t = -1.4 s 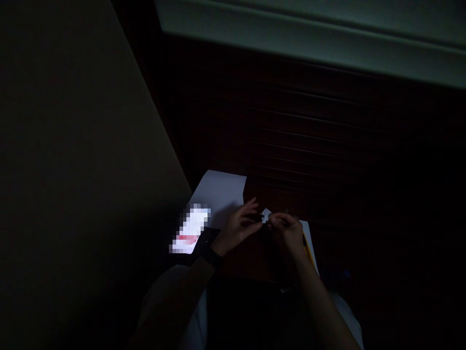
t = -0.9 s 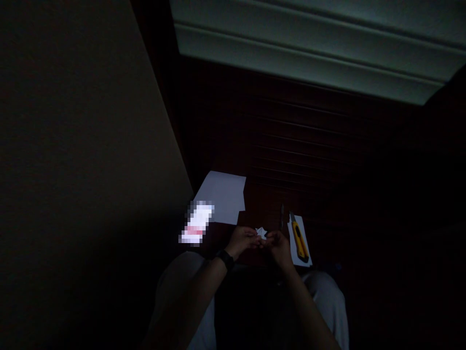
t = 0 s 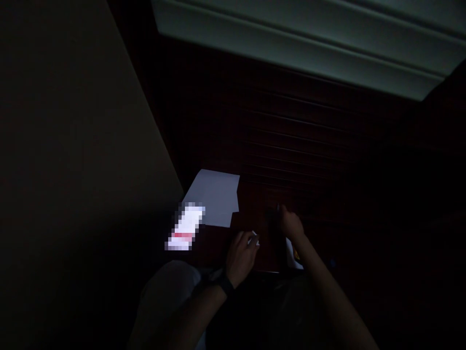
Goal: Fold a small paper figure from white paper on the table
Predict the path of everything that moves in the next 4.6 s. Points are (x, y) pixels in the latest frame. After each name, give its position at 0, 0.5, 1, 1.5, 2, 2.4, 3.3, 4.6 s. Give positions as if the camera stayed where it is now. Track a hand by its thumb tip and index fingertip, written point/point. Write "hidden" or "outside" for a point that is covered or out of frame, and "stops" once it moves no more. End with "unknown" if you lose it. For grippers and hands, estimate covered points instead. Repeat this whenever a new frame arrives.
dark pen: (278, 211) (269, 210) (264, 219) (268, 223) (265, 226) stops
left hand: (258, 246)/(263, 237) (260, 258)/(260, 238) (258, 258)/(261, 243) (258, 260)/(261, 244) (259, 261)/(260, 248) stops
right hand: (282, 219)/(282, 212) (269, 215)/(269, 203) (259, 219)/(259, 224) (260, 224)/(259, 225) (257, 225)/(257, 232) stops

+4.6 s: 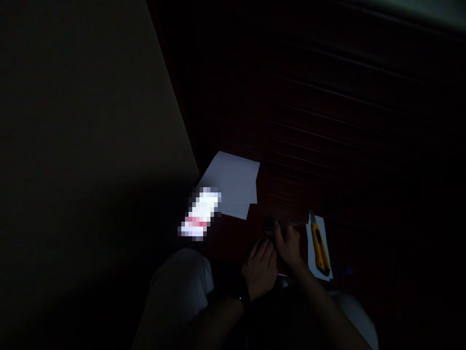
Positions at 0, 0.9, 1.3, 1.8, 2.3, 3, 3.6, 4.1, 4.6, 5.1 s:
dark pen: (289, 227) (295, 227) (292, 228) (291, 228) (291, 228) (291, 227) (291, 227) (300, 222) (302, 228) hidden
left hand: (278, 265)/(277, 250) (279, 264)/(279, 245) (278, 264)/(279, 246) (279, 264)/(279, 246) (279, 264)/(279, 246) (279, 264)/(279, 246) (278, 264)/(278, 246) (278, 263)/(281, 243) (278, 265)/(284, 247) (256, 250)/(264, 243)
right hand: (277, 225)/(277, 231) (286, 224)/(284, 229) (284, 225)/(282, 231) (282, 225)/(281, 230) (282, 225)/(281, 231) (282, 225)/(281, 232) (282, 225)/(281, 233) (295, 221)/(291, 218) (306, 238)/(293, 222) (300, 244)/(295, 235)

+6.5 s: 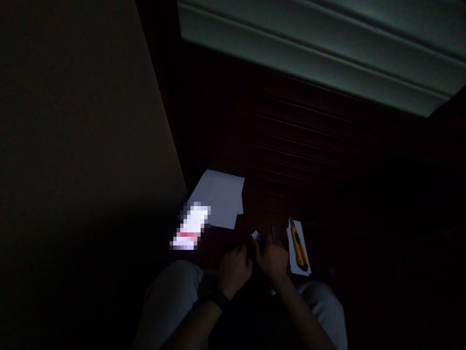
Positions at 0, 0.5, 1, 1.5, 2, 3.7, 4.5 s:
small folded white paper figure: (256, 236) (252, 237) (260, 228) (260, 221) (261, 216) (286, 198) (286, 198)
left hand: (247, 260)/(247, 254) (246, 264)/(244, 260) (248, 266)/(243, 265) (247, 266)/(242, 266) (247, 264)/(244, 264) (248, 264)/(246, 261) (244, 270)/(243, 270)
right hand: (257, 241)/(266, 243) (258, 241)/(261, 252) (254, 245)/(257, 256) (257, 223)/(267, 229) (258, 218)/(265, 220) (258, 198)/(258, 194) (228, 205)/(237, 198)

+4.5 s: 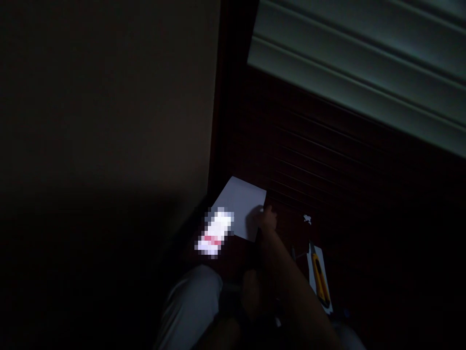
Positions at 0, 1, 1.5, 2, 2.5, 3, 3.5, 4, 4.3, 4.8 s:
white paper sheet: (242, 206) (287, 268) (300, 349) (305, 313) (300, 311) (299, 308) (301, 301) (345, 327) (341, 344) outside
left hand: (277, 290)/(273, 289) (257, 269)/(262, 274) (289, 318)/(279, 302) (270, 294)/(267, 292) outside/(283, 337) outside/(271, 330) (285, 348)/(276, 321) (286, 331)/(294, 302) outside/(311, 323) (325, 349)/(297, 302)
right hand: (258, 217)/(267, 211) (318, 301)/(311, 296) outside outside/(339, 349) outside/(331, 329) outside/(344, 321) (341, 328)/(334, 321) outside/(412, 338) outside/(397, 330) outside

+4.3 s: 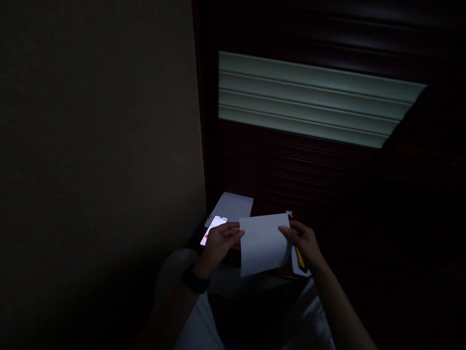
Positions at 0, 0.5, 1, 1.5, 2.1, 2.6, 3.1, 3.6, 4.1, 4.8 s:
white paper sheet: (264, 243) (270, 259) (274, 258) (275, 259) (278, 266) (271, 248) (277, 249) (272, 230) (268, 219) (273, 218)
left hand: (244, 234)/(241, 227) (239, 226)/(237, 223) (240, 224)/(240, 224) (234, 220)/(239, 226) (236, 226)/(240, 228) (243, 230)/(244, 234) (245, 232)/(248, 236) (245, 220)/(247, 222) (247, 207)/(249, 210) (251, 199)/(252, 198)
right hand: (284, 229)/(282, 227) (281, 249)/(277, 243) (285, 246)/(280, 241) (287, 247)/(281, 242) (288, 251)/(284, 248) (287, 246)/(283, 242) (289, 240)/(283, 235) (282, 225)/(278, 218) (276, 215)/(272, 212) (282, 214)/(278, 215)

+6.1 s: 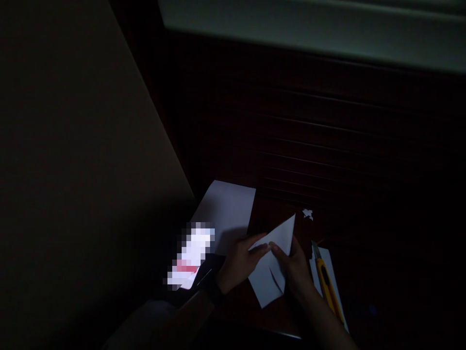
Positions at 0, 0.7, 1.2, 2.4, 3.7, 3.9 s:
white paper sheet: (271, 262) (275, 263) (275, 264) (267, 280) (261, 277) (261, 277)
right hand: (277, 246)/(280, 232) (285, 245)/(282, 235) (284, 244)/(283, 235) (273, 247)/(281, 231) (282, 235)/(278, 238) (281, 235)/(278, 238)

